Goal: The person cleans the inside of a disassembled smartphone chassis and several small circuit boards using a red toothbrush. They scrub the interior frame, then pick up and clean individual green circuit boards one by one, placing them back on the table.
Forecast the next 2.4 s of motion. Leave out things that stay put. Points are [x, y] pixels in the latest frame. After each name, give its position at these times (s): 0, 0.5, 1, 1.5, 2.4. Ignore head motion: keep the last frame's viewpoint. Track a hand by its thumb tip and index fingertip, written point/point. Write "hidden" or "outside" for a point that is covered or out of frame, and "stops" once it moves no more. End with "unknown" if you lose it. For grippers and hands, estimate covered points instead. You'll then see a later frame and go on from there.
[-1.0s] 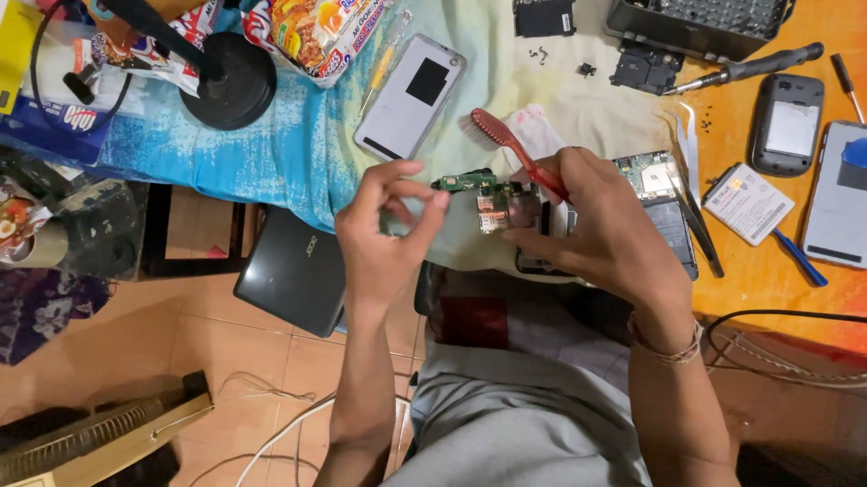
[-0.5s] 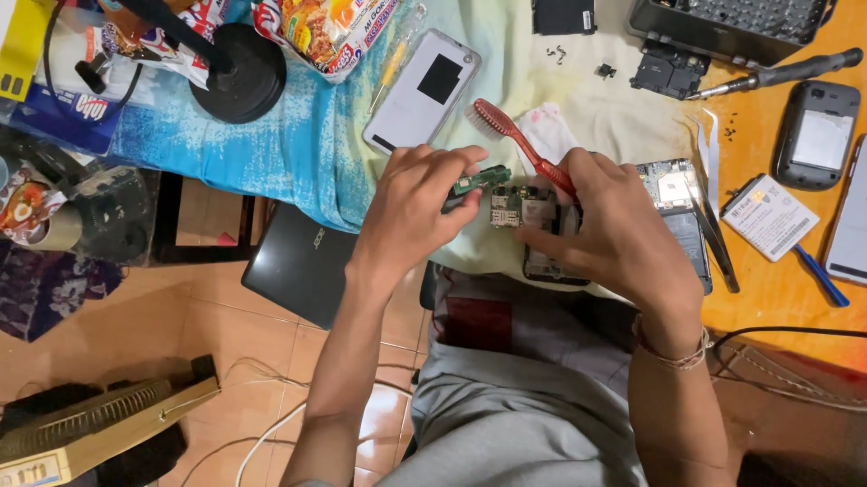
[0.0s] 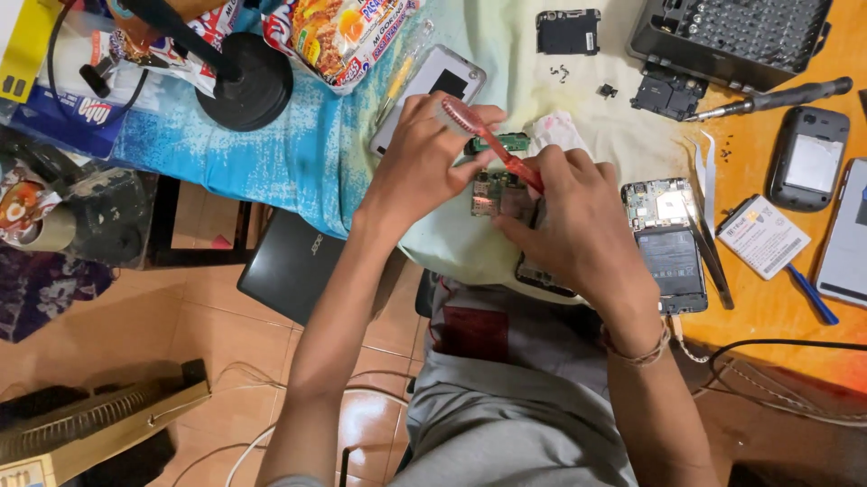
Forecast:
red toothbrush: [496, 146] [596, 110] [657, 109] [752, 103] [785, 167]
green motherboard with metal shields: [501, 196] hidden hidden hidden [515, 186]
white tissue: [557, 134] [572, 156] [598, 159] [638, 125] [676, 131]
left hand: [489, 150]/[494, 134] [520, 156]/[540, 148] [589, 132]/[611, 111] [613, 122]/[633, 100] [679, 200]/[707, 185]
right hand: [499, 216]/[532, 183] [574, 183]/[617, 175] [625, 176]/[646, 172] [682, 175]/[727, 172] [750, 210]/[763, 222]

